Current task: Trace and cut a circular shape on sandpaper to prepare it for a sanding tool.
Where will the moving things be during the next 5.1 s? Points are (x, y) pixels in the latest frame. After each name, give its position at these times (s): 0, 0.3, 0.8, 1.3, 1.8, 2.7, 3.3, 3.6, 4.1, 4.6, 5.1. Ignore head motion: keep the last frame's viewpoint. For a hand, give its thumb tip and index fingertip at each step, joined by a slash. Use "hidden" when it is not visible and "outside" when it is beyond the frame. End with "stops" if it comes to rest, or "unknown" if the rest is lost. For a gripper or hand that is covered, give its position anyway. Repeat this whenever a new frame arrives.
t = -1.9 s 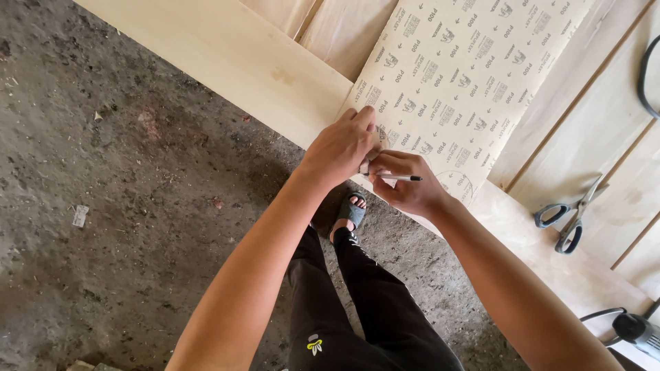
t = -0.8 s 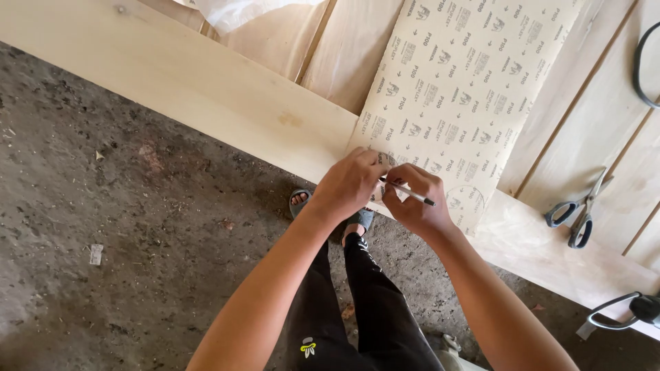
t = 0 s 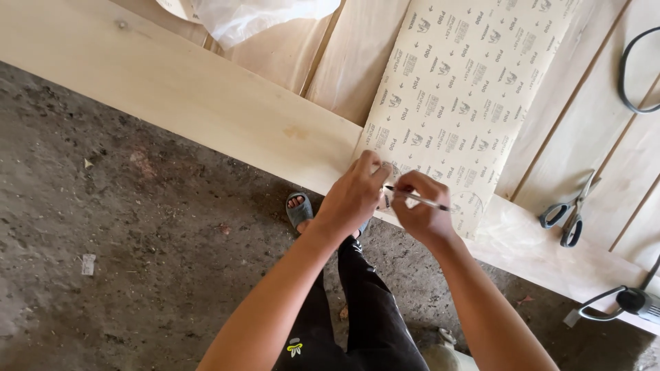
white pen with black ends: (418, 199) (474, 218) (516, 210) (520, 163) (490, 121) (485, 121) (483, 109) (486, 107) (481, 109) stops
small round sandpaper disc template: (378, 185) (384, 180) (374, 150) (392, 74) (394, 35) (448, 71) (468, 72) (467, 72) stops
beige printed sandpaper sheet: (464, 93) (464, 93) (469, 59) (482, 14) outside outside stops
left hand: (376, 187)/(386, 167) (384, 188)/(371, 161) (367, 137)/(353, 136) (382, 68)/(373, 71) (378, 26)/(374, 24) (436, 64)/(443, 33) (455, 58)/(461, 48) (457, 55)/(465, 45) (454, 54)/(461, 45) (457, 51)/(465, 43) (451, 61)/(465, 45)
right hand: (396, 191)/(396, 190) (466, 199)/(460, 192) (498, 194)/(510, 186) (513, 151)/(519, 149) (479, 108)/(483, 102) (457, 108)/(487, 102) (466, 96)/(487, 81) (466, 92)/(492, 81) (462, 96)/(488, 81) stops

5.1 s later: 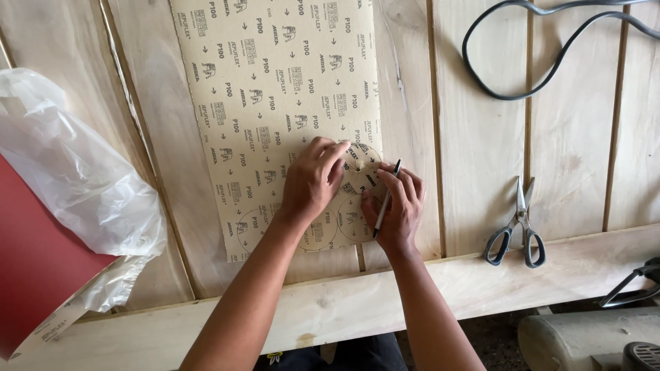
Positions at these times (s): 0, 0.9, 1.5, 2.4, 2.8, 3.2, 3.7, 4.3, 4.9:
white pen with black ends: (386, 199) (389, 197) (409, 207) (421, 183) (421, 156) (389, 141) (373, 140) (367, 146) (364, 153)
small round sandpaper disc template: (359, 168) (361, 166) (376, 166) stops
left hand: (341, 161)/(345, 144) (359, 178)/(368, 162) (368, 177)/(368, 177) (368, 182)/(362, 186) (383, 186)/(376, 179) (392, 194)/(387, 182) (400, 176)/(390, 160) (400, 174)/(394, 156) (399, 178)/(397, 159)
right hand: (370, 191)/(379, 172) (366, 189)/(383, 170) (389, 200)/(389, 197) (401, 172)/(400, 170) (398, 150)/(399, 149) (372, 150)/(370, 148) (354, 153)/(353, 148) (352, 163)/(349, 160) (352, 164)/(346, 162)

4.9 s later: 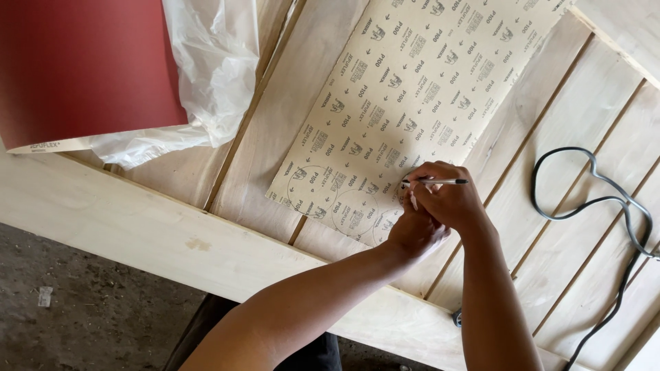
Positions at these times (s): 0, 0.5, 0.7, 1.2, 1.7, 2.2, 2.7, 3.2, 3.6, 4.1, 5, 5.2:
white pen with black ends: (436, 181) (431, 181) (429, 181) (526, 227) (468, 237) (464, 241) (441, 241) (431, 240) (452, 243) (455, 234) (458, 235) (460, 245)
left hand: (427, 218)/(436, 203) (432, 218)/(429, 204) (431, 217)/(427, 208) (434, 216)/(434, 210) (443, 214)/(423, 211) (437, 207)/(418, 207) (433, 200)/(422, 198) (429, 202)/(431, 213) (426, 198)/(432, 207) (430, 200)/(425, 199) (435, 203)/(434, 198) (434, 201)/(445, 186)
right hand: (419, 184)/(412, 179) (416, 186)/(410, 182) (415, 193)/(409, 186) (499, 204)/(500, 203) (453, 230)/(455, 226) (446, 232)/(449, 228) (422, 229)/(424, 227) (417, 227)/(417, 220) (425, 224)/(426, 219) (437, 213)/(444, 215) (438, 215)/(443, 214) (441, 220)/(443, 220)

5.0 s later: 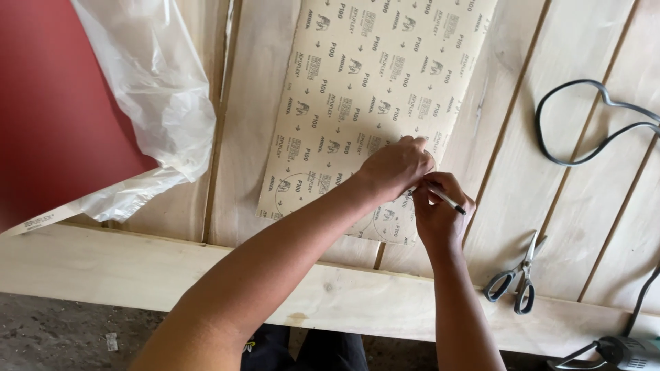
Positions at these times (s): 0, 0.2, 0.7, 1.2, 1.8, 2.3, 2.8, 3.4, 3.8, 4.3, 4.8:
white pen with black ends: (444, 197) (453, 207) (431, 212) (425, 210) (386, 187) (388, 186) (382, 185) (422, 216) (413, 208) (420, 188) (419, 171)
small round sandpaper disc template: (412, 170) (412, 170) (381, 155) (364, 167) (364, 162) (366, 159) (364, 163) (375, 157) stops
left hand: (414, 171)/(412, 165) (411, 168)/(418, 150) (357, 150)/(359, 140) (348, 160)/(348, 143) (344, 155)/(341, 142) (347, 156)/(342, 143) (345, 154)/(341, 145) (376, 172)/(378, 167) (368, 168)/(382, 164) (374, 179)/(384, 159) (374, 178)/(381, 160)
right hand: (418, 181)/(423, 179) (427, 186)/(430, 185) (428, 196)/(443, 186) (412, 195)/(430, 182) (361, 188)/(384, 161) (362, 188)/(384, 162) (365, 187)/(381, 162) (409, 193)/(396, 186) (399, 195)/(397, 193) (404, 177)/(401, 177) (406, 159)/(403, 159)

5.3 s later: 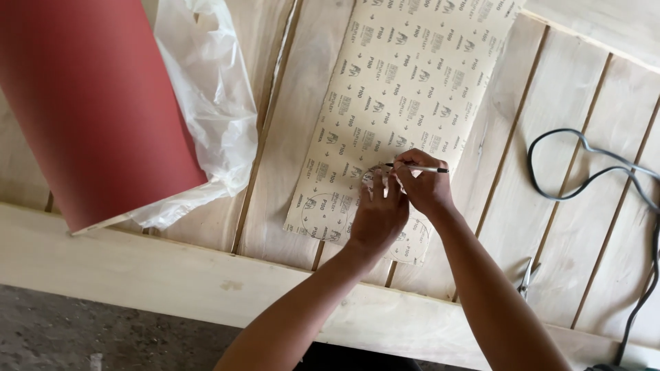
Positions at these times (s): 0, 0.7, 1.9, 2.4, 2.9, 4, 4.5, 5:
white pen with black ends: (418, 168) (378, 173) (442, 203) (429, 217) (416, 226) (438, 207) (428, 204) (428, 205)
left hand: (397, 201)/(393, 186) (411, 200)/(400, 176) (391, 189)/(389, 193) (404, 185)/(394, 190) (407, 190)/(410, 194) (399, 200)/(399, 197) (394, 198)/(399, 194) (393, 199)/(398, 196)
right hand: (400, 164)/(397, 163) (369, 184)/(365, 182) (425, 201)/(427, 198) (412, 215)/(414, 212) (399, 218)/(397, 211) (419, 198)/(421, 197) (415, 196)/(418, 195) (413, 196)/(417, 195)

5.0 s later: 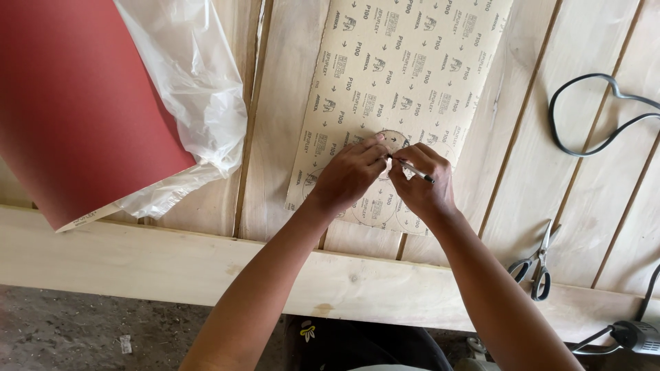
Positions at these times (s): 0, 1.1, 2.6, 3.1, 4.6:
white pen with black ends: (410, 168) (383, 169) (363, 168) (378, 188) (364, 188)
small round sandpaper disc template: (387, 155) (326, 135) (338, 139) stops
left hand: (375, 166)/(381, 161) (308, 124)/(308, 117) (330, 140)/(338, 130) (341, 148)/(350, 137) (336, 149)/(351, 145)
right hand: (395, 160)/(398, 158) (365, 164)/(370, 149) (344, 160)/(363, 143) (370, 166)/(372, 166) (351, 173)/(352, 172)

